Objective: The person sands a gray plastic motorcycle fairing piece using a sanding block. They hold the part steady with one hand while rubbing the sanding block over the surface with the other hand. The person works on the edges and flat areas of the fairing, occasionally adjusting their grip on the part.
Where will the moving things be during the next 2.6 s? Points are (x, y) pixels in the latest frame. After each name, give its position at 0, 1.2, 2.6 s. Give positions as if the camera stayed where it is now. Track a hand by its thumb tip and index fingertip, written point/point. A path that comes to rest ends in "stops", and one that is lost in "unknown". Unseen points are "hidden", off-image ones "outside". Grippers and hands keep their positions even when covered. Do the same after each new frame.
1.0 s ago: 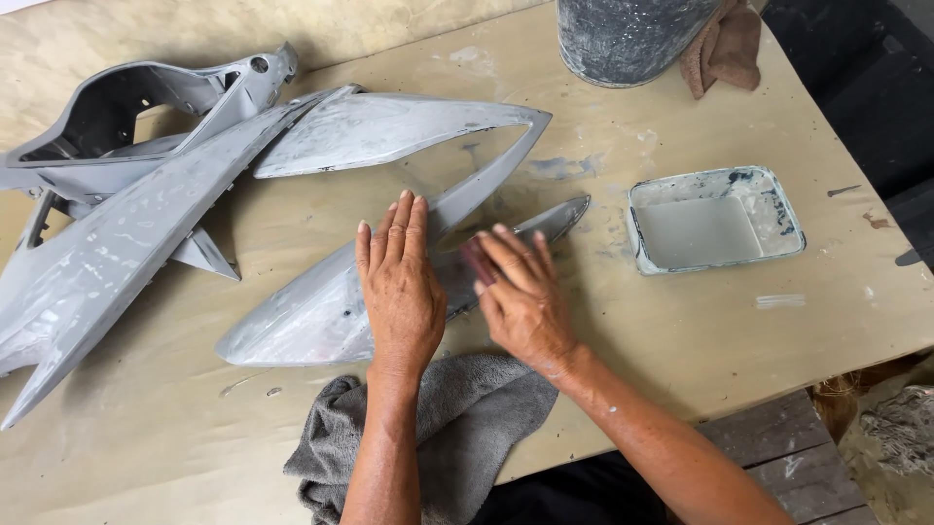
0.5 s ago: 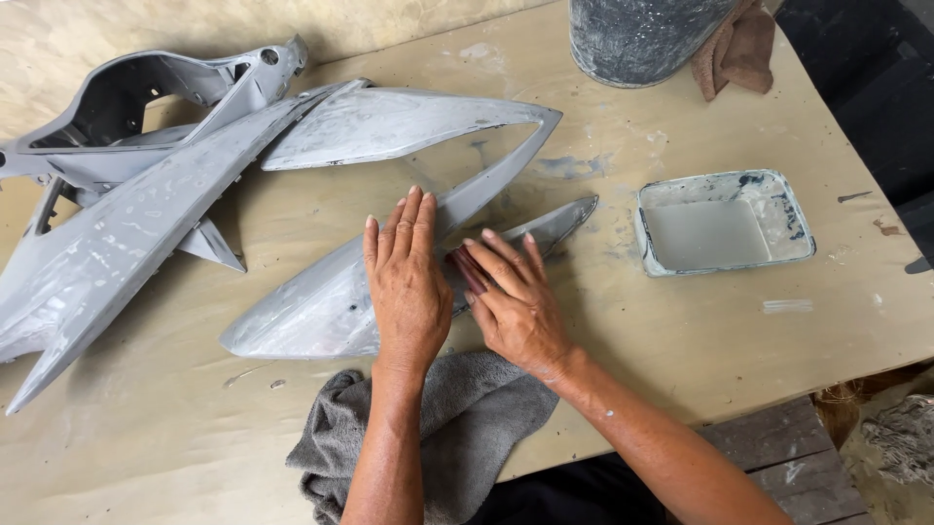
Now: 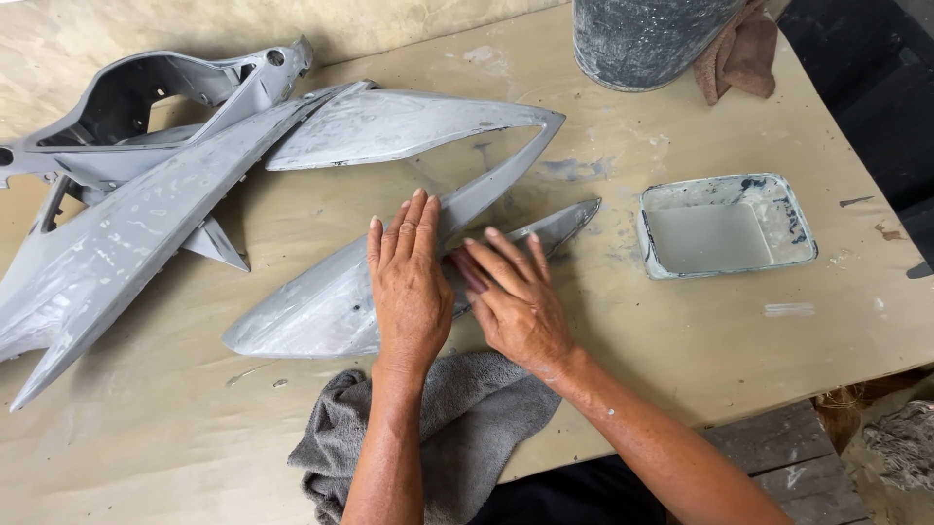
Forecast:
dark red sanding block: (467, 270) (551, 227) (593, 207)
left hand: (422, 255)/(435, 199) (465, 251)/(434, 200) (448, 251)/(431, 205)
right hand: (473, 288)/(466, 264) (545, 246)/(548, 221) (581, 228)/(588, 215)

